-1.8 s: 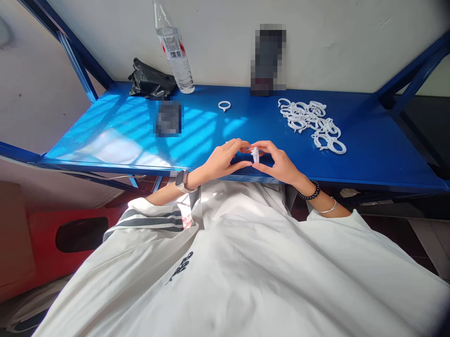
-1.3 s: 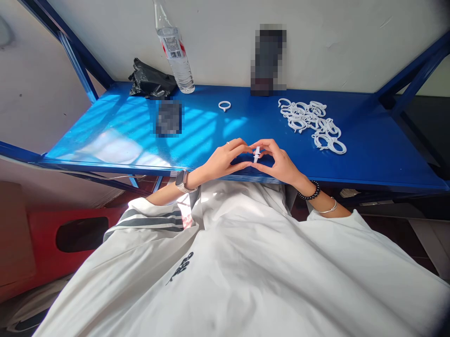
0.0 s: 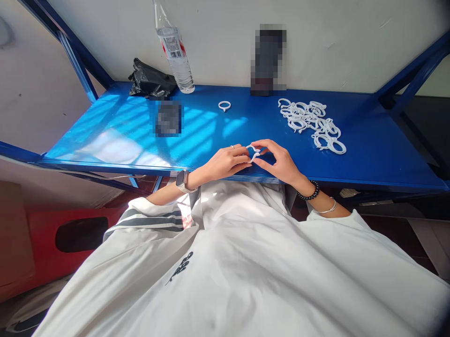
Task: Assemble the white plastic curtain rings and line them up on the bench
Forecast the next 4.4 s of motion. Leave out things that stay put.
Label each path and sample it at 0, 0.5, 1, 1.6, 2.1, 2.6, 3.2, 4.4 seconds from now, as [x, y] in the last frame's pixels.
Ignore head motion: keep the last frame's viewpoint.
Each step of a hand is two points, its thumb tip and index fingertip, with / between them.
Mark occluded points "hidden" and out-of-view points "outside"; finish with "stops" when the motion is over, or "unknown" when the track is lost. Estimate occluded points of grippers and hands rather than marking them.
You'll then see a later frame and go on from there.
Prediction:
left hand: [252, 164]/[245, 167] [251, 165]/[246, 165] [254, 165]/[251, 145] [254, 169]/[251, 151] [254, 167]/[250, 149] [255, 170]/[251, 150] [254, 170]/[252, 151] [254, 170]/[249, 154]
right hand: [253, 159]/[248, 147] [255, 154]/[253, 151] [257, 154]/[256, 153] [258, 154]/[257, 154] [258, 153]/[256, 151] [258, 155]/[261, 157] [258, 157]/[263, 161] [258, 156]/[256, 163]

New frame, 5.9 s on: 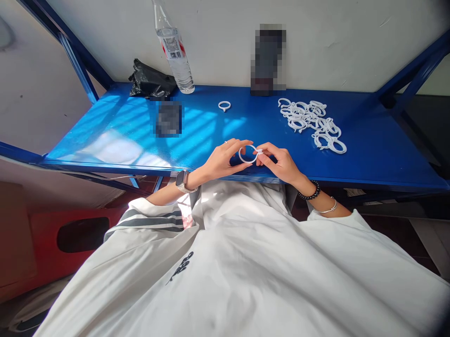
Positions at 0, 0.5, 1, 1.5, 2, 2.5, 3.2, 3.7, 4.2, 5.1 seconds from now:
left hand: [253, 164]/[253, 145] [251, 164]/[251, 148] [251, 165]/[251, 149] [252, 167]/[251, 151] [253, 169]/[251, 151] [253, 169]/[252, 151] [254, 169]/[251, 152] [253, 167]/[252, 149] [253, 167]/[252, 148] [254, 171]/[253, 154]

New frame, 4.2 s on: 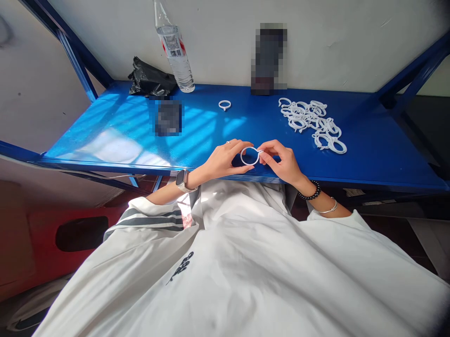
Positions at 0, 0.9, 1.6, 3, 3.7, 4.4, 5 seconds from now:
white plastic curtain ring: [250, 155] [250, 161] [249, 154] [250, 155] [252, 129] [237, 103] [238, 104]
left hand: [253, 167]/[253, 147] [255, 171]/[253, 154] [252, 164]/[252, 148] [246, 151]/[248, 153] [242, 149]/[250, 137] [243, 151]/[251, 144] [243, 151]/[250, 144]
right hand: [259, 154]/[257, 152] [259, 157]/[256, 159] [258, 152]/[255, 149] [253, 159]/[252, 157] [250, 138]/[254, 136] [235, 110]/[235, 109] [238, 105]/[237, 97]

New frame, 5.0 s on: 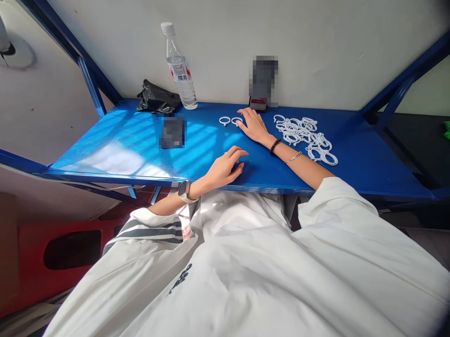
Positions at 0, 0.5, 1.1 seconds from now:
white plastic curtain ring: [279, 119] [280, 118] [248, 146]
left hand: [242, 163]/[248, 157] [242, 164]/[248, 157] [244, 154]/[245, 149]
right hand: [237, 121]/[236, 114] [273, 116]/[276, 121] [253, 155]/[250, 156]

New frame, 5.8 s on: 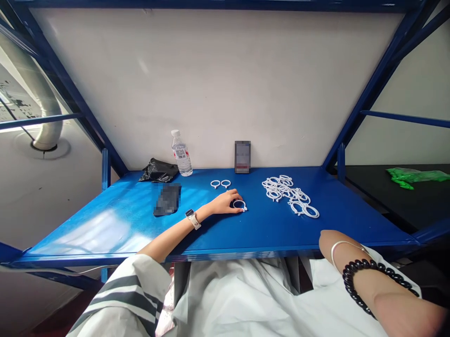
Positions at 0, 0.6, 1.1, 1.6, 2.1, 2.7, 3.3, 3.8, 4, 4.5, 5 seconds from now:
white plastic curtain ring: [239, 205] [235, 192] stops
left hand: [244, 211]/[244, 202] [242, 195]/[236, 194] [241, 190]/[237, 192] [241, 192]/[240, 190] [241, 190]/[240, 186] [239, 187]/[238, 193] [239, 188]/[240, 196] [237, 186]/[238, 183] [237, 188]/[239, 184] [238, 188]/[237, 189] [236, 185]/[235, 182]

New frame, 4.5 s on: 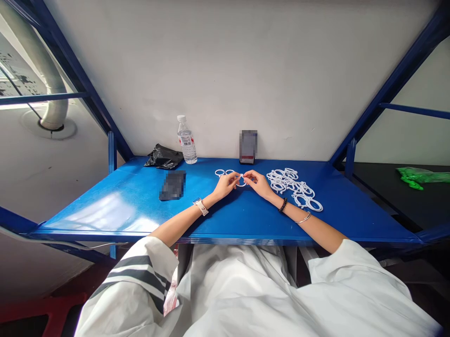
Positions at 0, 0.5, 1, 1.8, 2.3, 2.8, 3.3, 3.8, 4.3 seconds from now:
left hand: [243, 178]/[242, 179] [241, 174]/[240, 172] [242, 175]/[242, 172] [243, 180]/[243, 166] stops
right hand: [243, 178]/[243, 178] [244, 177]/[243, 172] [245, 175]/[242, 171] [244, 180]/[241, 167] stops

